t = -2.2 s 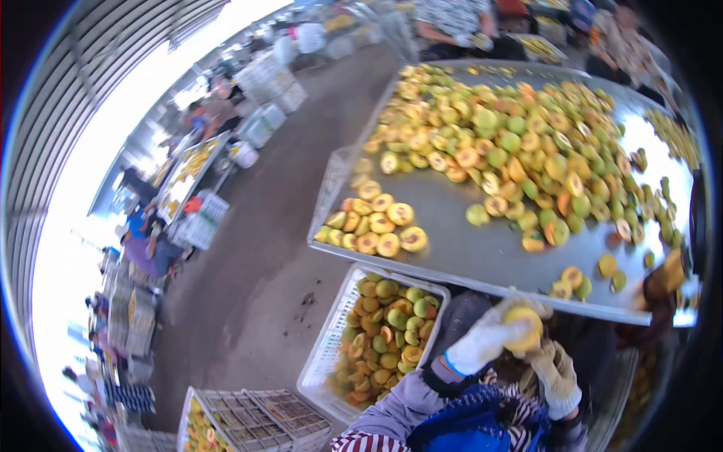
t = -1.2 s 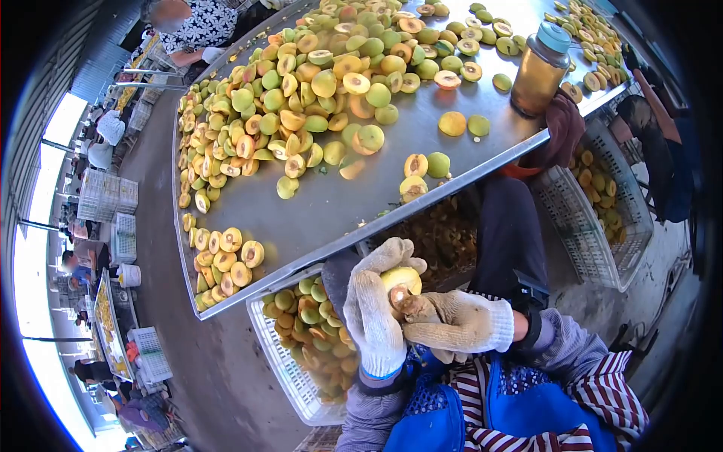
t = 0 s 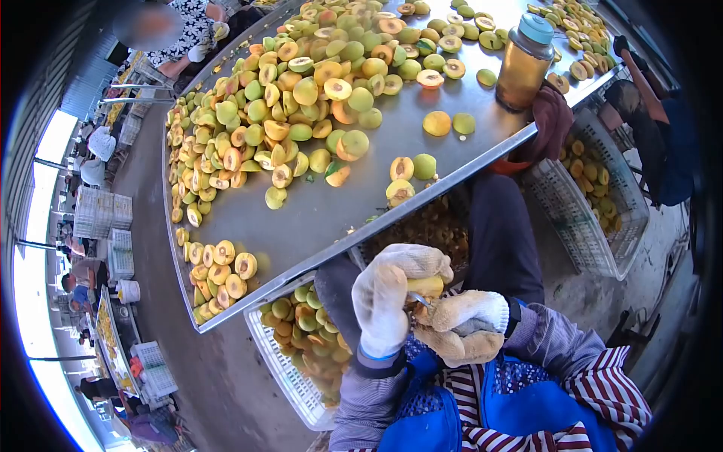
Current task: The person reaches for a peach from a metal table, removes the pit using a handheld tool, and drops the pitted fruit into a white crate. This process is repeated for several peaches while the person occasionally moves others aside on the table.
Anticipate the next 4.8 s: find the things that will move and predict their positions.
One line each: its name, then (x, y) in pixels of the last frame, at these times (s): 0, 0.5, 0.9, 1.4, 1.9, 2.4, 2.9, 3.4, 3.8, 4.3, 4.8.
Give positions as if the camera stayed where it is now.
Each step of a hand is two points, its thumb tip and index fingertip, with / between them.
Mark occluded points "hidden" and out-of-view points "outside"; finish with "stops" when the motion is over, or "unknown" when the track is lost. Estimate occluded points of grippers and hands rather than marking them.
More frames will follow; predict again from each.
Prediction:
metal loop pitting tool: (417, 302) (421, 280) (426, 267) (423, 244) (423, 264) hidden hidden hidden hidden (404, 288) (417, 287)
yellow-green peach half: (400, 193) (400, 193) (402, 187) (403, 232) (423, 251) hidden hidden hidden hidden (404, 275) (411, 273)
left hand: (389, 276)/(426, 266) (314, 302)/(309, 300) (412, 187)/(385, 182) (371, 204)/(400, 198) (386, 221)/(434, 224) (412, 233)/(430, 228) (403, 277)/(413, 268) (371, 267)/(415, 270) (352, 249)/(405, 259) (364, 246)/(417, 249) (369, 242)/(422, 239)
right hand: (431, 313)/(429, 334) (439, 295)/(442, 327) (445, 291)/(434, 313) (426, 273)/(422, 276) (427, 295)/(434, 312) (450, 278)/(444, 301) (433, 299)/(403, 302) (455, 281)/(431, 285) (448, 278)/(425, 279) (429, 299)/(440, 337) (437, 310)/(435, 333)

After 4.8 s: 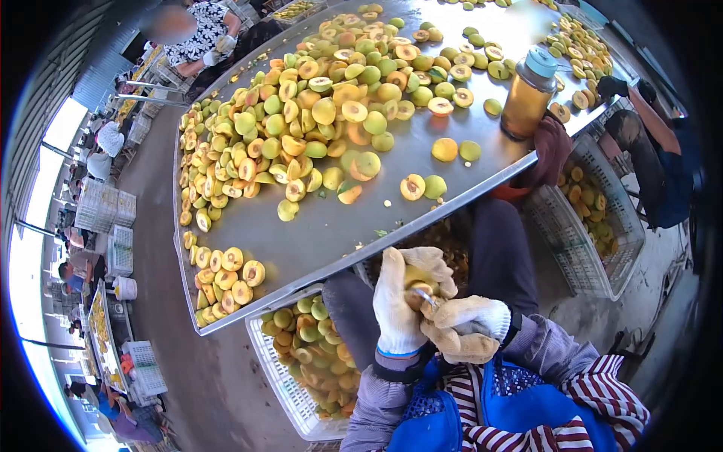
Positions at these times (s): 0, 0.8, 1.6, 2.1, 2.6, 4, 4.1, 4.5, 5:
metal loop pitting tool: (424, 296) (406, 287) (425, 290) (490, 222) (489, 219) (436, 299) (437, 303) (442, 299) hidden
yellow-green peach half: (419, 284) (380, 280) (353, 283) hidden hidden hidden hidden hidden hidden
green peach half: (470, 150) (470, 150) (470, 150) (470, 150) hidden (433, 287) (441, 289) (437, 281) (418, 292)
left hand: (384, 254)/(430, 254) (340, 259)/(379, 245) (325, 264)/(349, 253) (444, 193)/(432, 172) (454, 171)/(452, 153) (411, 263)/(444, 259) (423, 253)/(456, 265) (423, 259)/(452, 261) (410, 281)/(432, 280)
right hand: (441, 317)/(439, 338) (416, 313)/(427, 330) (441, 316)/(450, 332) (489, 240)/(490, 257) (491, 237)/(492, 256) (442, 331)/(439, 339) (444, 336)/(447, 348) (444, 327)/(438, 322) (424, 351)/(431, 358)

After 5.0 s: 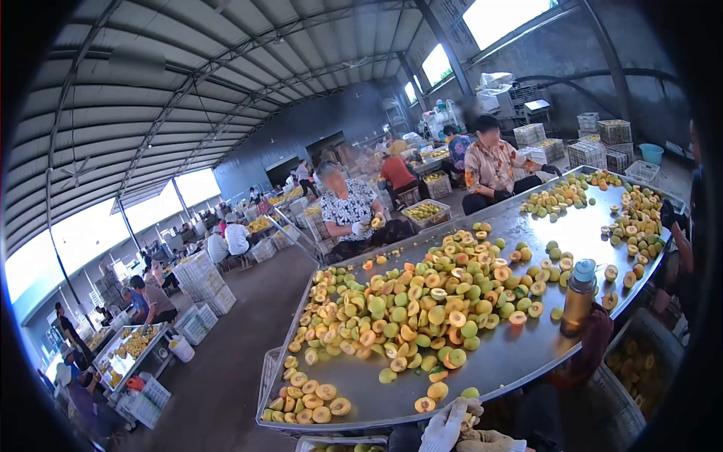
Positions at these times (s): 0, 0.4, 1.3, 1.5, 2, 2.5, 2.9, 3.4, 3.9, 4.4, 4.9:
metal loop pitting tool: hidden hidden hidden (472, 431) (466, 427) (464, 414) (461, 414) (469, 418) (486, 423) (477, 426) (468, 428)
yellow peach half: (425, 405) (425, 405) (425, 405) (425, 405) (425, 405) (445, 393) (460, 404) (472, 407) (476, 408) (459, 416) (445, 421)
left hand: (464, 403)/(477, 408) (462, 407)/(477, 402) (478, 412)/(490, 407) (459, 395)/(483, 405) (405, 413)/(397, 410) (451, 387)/(450, 388) (448, 387)/(464, 391) (464, 385)/(478, 391) (468, 392)/(486, 398) (465, 406)/(477, 410) (426, 398)/(452, 404)
right hand: (460, 444)/outside (465, 449)/outside (482, 443)/outside (477, 441)/(472, 450) (480, 435)/outside (465, 423)/(460, 431) (459, 428)/(457, 431) (468, 428)/(467, 444) (495, 430)/(487, 439) (477, 428)/(471, 439) (475, 438)/outside

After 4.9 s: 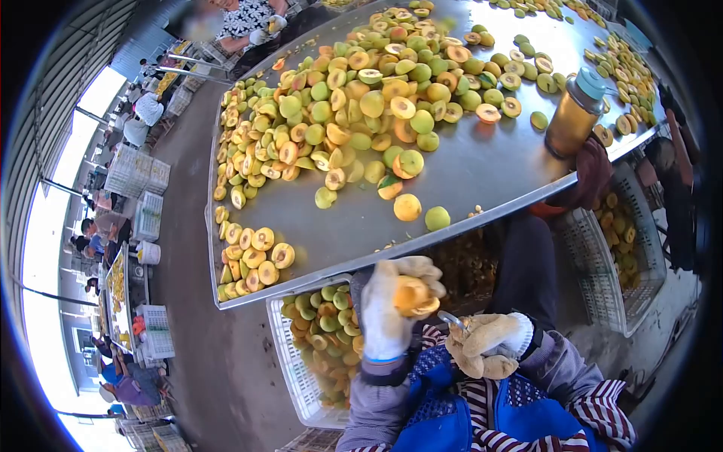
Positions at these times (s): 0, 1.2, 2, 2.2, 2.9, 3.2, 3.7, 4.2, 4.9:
metal loop pitting tool: (453, 321) (462, 271) (470, 314) (484, 312) (450, 313) (475, 287) (463, 276) (457, 295) (456, 294)
green peach half: (437, 218) (437, 218) (437, 218) (437, 218) (437, 218) (427, 214) (436, 216) (438, 260) (451, 287)
orange-yellow peach half: (407, 207) (458, 261) (504, 289) (513, 295) hidden hidden hidden hidden hidden
left hand: (376, 263)/(420, 265) (432, 240)/(455, 227) (502, 277)/(510, 274) (499, 287)/(517, 280) (427, 246)/(426, 234) (431, 218)/(432, 209) (426, 208)/(438, 193) (453, 258)/(443, 229) (430, 263)/(461, 261)
right hand: (466, 345)/(469, 368) (461, 301)/(449, 296) (477, 313)/(465, 334) (491, 332)/(489, 349) (466, 335)/(471, 358) (483, 312)/(486, 338) (463, 301)/(466, 312) (456, 320)/(461, 315) (458, 328)/(455, 315)

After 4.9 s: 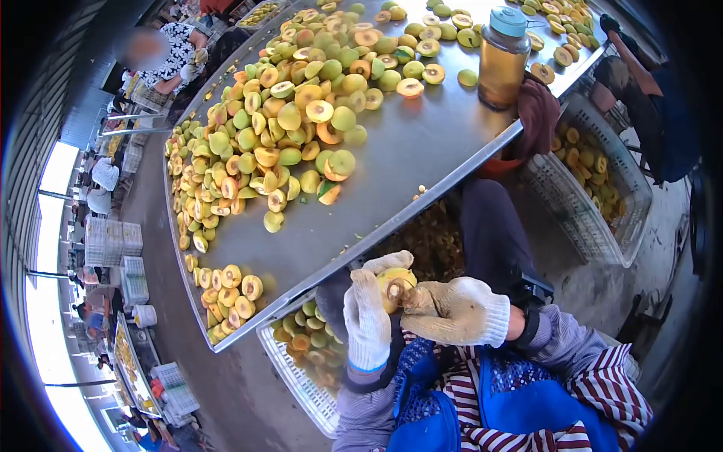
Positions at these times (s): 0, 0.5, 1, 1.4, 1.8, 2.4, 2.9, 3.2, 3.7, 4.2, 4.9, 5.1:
metal loop pitting tool: (400, 293) (406, 296) (410, 299) (409, 301) (413, 301) (424, 307) (424, 315) (434, 315) (425, 322) (408, 338) (426, 294) (449, 235)
green peach half: (394, 286) (403, 289) (408, 289) (406, 295) (415, 295) (427, 288) (428, 301) (428, 305) (428, 312) (377, 324) hidden hidden
left hand: (350, 273)/(396, 257) (357, 257)/(414, 247) (375, 260)/(420, 251) (348, 281)/(410, 248) (367, 286)/(420, 251) (399, 264)/(432, 264) (421, 282)/(440, 279) (435, 272)/(442, 275) (377, 287)/(429, 293) (330, 299)/(374, 297) (395, 291)/(388, 270) (366, 229)/(346, 202)
right hand: (407, 328)/(407, 313) (412, 331)/(413, 340) (416, 338)/(412, 346) (413, 338)/(400, 327) (420, 333)/(414, 341) (427, 331)/(439, 353) (433, 336)/(436, 359) (440, 328)/(435, 354) (438, 340)/(440, 359) (429, 364)/(437, 378) (427, 312)/(432, 310) (452, 254)/(467, 260)

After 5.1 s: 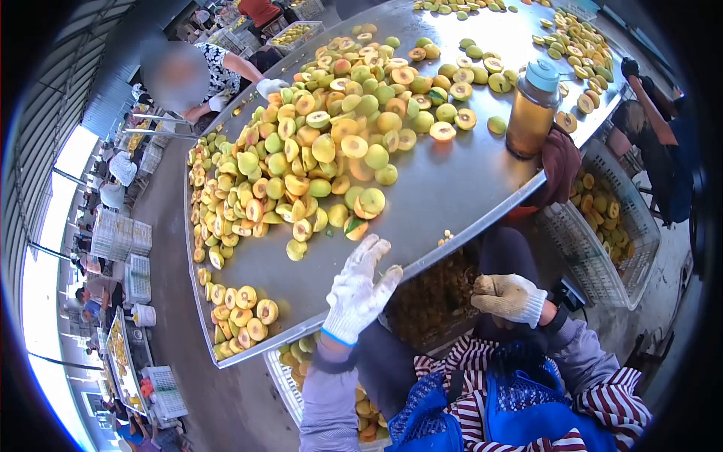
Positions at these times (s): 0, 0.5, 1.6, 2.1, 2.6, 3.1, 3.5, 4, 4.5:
metal loop pitting tool: (474, 282) (478, 257) (471, 261) (475, 260) (469, 302) (448, 329) (456, 357) (448, 356) (441, 332)
large orange peach half: hidden hidden (410, 173) (419, 196) (423, 278) (456, 324) (473, 345) (360, 351) hidden
left hand: (399, 272)/(381, 245) (385, 156)/(369, 149) (367, 199)/(360, 188) (422, 201)/(409, 185) (419, 270)/(423, 252) (422, 317)/(441, 288) (451, 330)/(469, 315) (335, 334)/(351, 324) (378, 249)/(372, 250)
right hand: (476, 301)/(488, 307) (475, 276)/(484, 287) (472, 284)/(482, 293) (476, 281)/(480, 285) (471, 331)/(466, 326) (454, 359)/(451, 344) (457, 383)/(456, 397) (464, 378)/(474, 393) (448, 359)/(456, 369)

